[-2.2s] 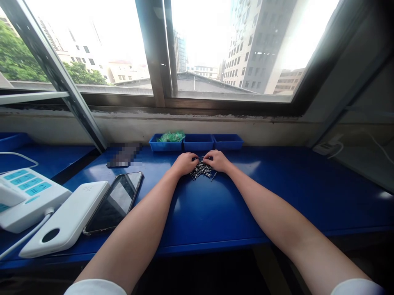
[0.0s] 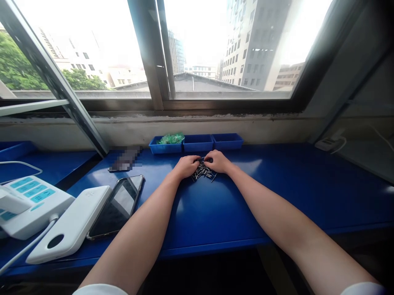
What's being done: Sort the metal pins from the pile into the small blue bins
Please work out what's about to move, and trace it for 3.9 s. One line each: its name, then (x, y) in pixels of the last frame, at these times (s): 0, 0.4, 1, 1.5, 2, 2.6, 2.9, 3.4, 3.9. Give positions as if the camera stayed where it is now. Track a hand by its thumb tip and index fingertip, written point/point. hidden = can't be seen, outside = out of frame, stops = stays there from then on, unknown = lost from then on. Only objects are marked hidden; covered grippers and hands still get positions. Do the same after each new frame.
right hand: (205, 162)/(204, 163) (205, 159)/(204, 157) (205, 160)/(205, 162) (204, 150)/(208, 162) (205, 150)/(203, 157) (215, 150)/(219, 139) (214, 152)/(220, 140) (205, 163)/(204, 163) (204, 163)/(203, 164)

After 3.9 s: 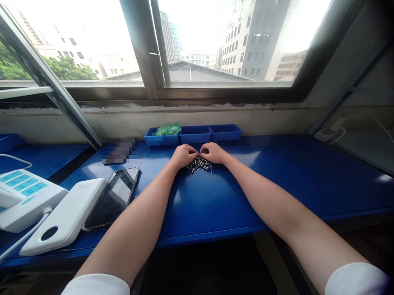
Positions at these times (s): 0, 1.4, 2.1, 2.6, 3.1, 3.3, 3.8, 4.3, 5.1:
metal pin: (199, 153) (217, 130) hidden hidden hidden hidden hidden hidden hidden
left hand: (198, 153)/(199, 154) (192, 147)/(192, 149) (195, 149)/(192, 147) (191, 148)/(192, 145) (193, 149)/(195, 146) (194, 149)/(196, 146) (196, 147)/(198, 145) (194, 145)/(197, 147) (190, 147)/(192, 147)
right hand: (201, 155)/(201, 156) (219, 138)/(218, 133) (214, 143)/(214, 133) (199, 156)/(200, 153) (199, 153)/(202, 156) (200, 150)/(202, 153) (202, 143)/(204, 151) (200, 143)/(201, 144) (215, 145)/(220, 131)

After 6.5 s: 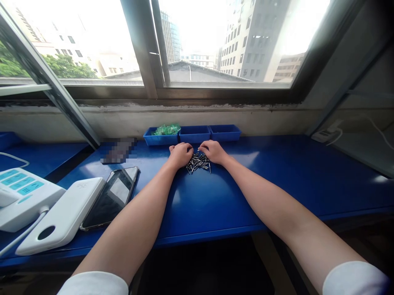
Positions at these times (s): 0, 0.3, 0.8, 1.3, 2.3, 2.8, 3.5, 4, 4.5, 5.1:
metal pin: (198, 150) (199, 148) (199, 147) (197, 146) (209, 130) hidden hidden hidden hidden hidden
left hand: (192, 148)/(194, 151) (197, 150)/(198, 150) (200, 150)/(200, 151) (192, 147)/(195, 151) (194, 144)/(193, 142) (196, 147)/(195, 149) (207, 173)/(201, 150) (208, 160)/(203, 152) (201, 157)/(195, 148) (205, 160)/(200, 151)
right hand: (199, 148)/(199, 151) (198, 144)/(202, 150) (197, 144)/(203, 153) (201, 143)/(201, 147) (213, 137)/(211, 132) (214, 145)/(219, 131) (203, 142)/(204, 151) (199, 146)/(197, 147) (201, 150)/(200, 151) (201, 150)/(199, 149)

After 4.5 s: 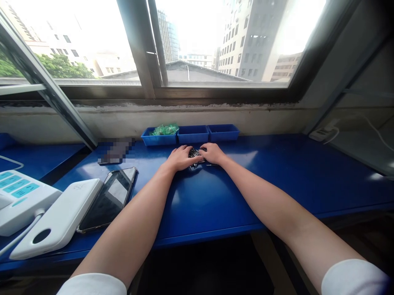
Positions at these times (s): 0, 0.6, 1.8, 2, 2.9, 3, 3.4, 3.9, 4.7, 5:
metal pin: hidden (199, 149) (196, 144) (197, 145) (207, 129) (207, 129) hidden hidden hidden hidden
left hand: (200, 158)/(194, 148) (204, 160)/(199, 151) (199, 149)/(201, 146) (197, 147)/(198, 147) (192, 146)/(190, 144) (192, 146)/(190, 144) (192, 146)/(190, 144) (189, 145)/(189, 146) (196, 151)/(193, 151) (197, 151)/(193, 151)
right hand: (200, 150)/(199, 151) (200, 150)/(198, 149) (197, 145)/(197, 141) (197, 145)/(198, 145) (206, 143)/(205, 132) (206, 143)/(205, 132) (205, 143)/(204, 132) (197, 154)/(200, 149) (200, 149)/(200, 150) (202, 149)/(201, 148)

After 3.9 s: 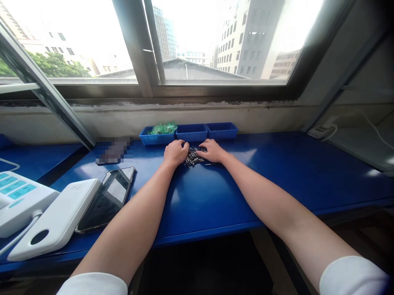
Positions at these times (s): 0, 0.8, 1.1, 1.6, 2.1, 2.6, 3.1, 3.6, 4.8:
metal pin: hidden hidden hidden hidden (198, 145) (197, 144) (194, 144) (205, 126) hidden
left hand: (187, 143)/(187, 145) (195, 149)/(192, 149) (195, 150)/(192, 149) (196, 150)/(193, 149) (199, 149)/(199, 150) (198, 148)/(198, 150) (195, 145)/(195, 147) (190, 142)/(189, 144) (194, 150)/(194, 151)
right hand: (196, 152)/(198, 147) (198, 148)/(198, 149) (201, 147)/(200, 146) (201, 147)/(201, 149) (197, 140)/(200, 149) (196, 138)/(200, 147) (196, 142)/(195, 144) (202, 138)/(205, 127) (196, 151)/(196, 152)

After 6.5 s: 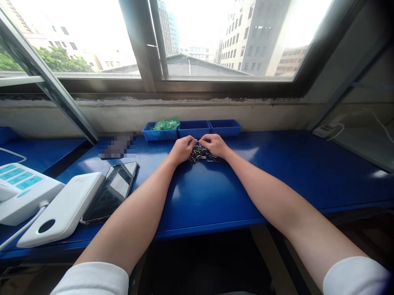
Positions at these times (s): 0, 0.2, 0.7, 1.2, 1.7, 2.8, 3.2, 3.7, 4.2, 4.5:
metal pin: (198, 141) (198, 141) (203, 130) (224, 123) hidden hidden hidden hidden hidden hidden
metal pin: hidden hidden hidden hidden hidden hidden hidden (203, 148) (199, 140) (198, 140)
left hand: (196, 141)/(197, 144) (196, 141)/(197, 142) (193, 138)/(192, 137) (194, 142)/(191, 142) (194, 143)/(191, 144) (195, 144)/(192, 145) (200, 154)/(193, 142) (203, 159)/(193, 142) (200, 145)/(199, 139) (195, 141)/(198, 143)
right hand: (199, 141)/(200, 145) (200, 140)/(201, 146) (206, 135)/(204, 131) (219, 138)/(222, 126) (221, 139)/(228, 125) (220, 137)/(223, 123) (207, 143)/(205, 144) (204, 149)/(203, 150) (200, 137)/(203, 146) (200, 136)/(204, 145)

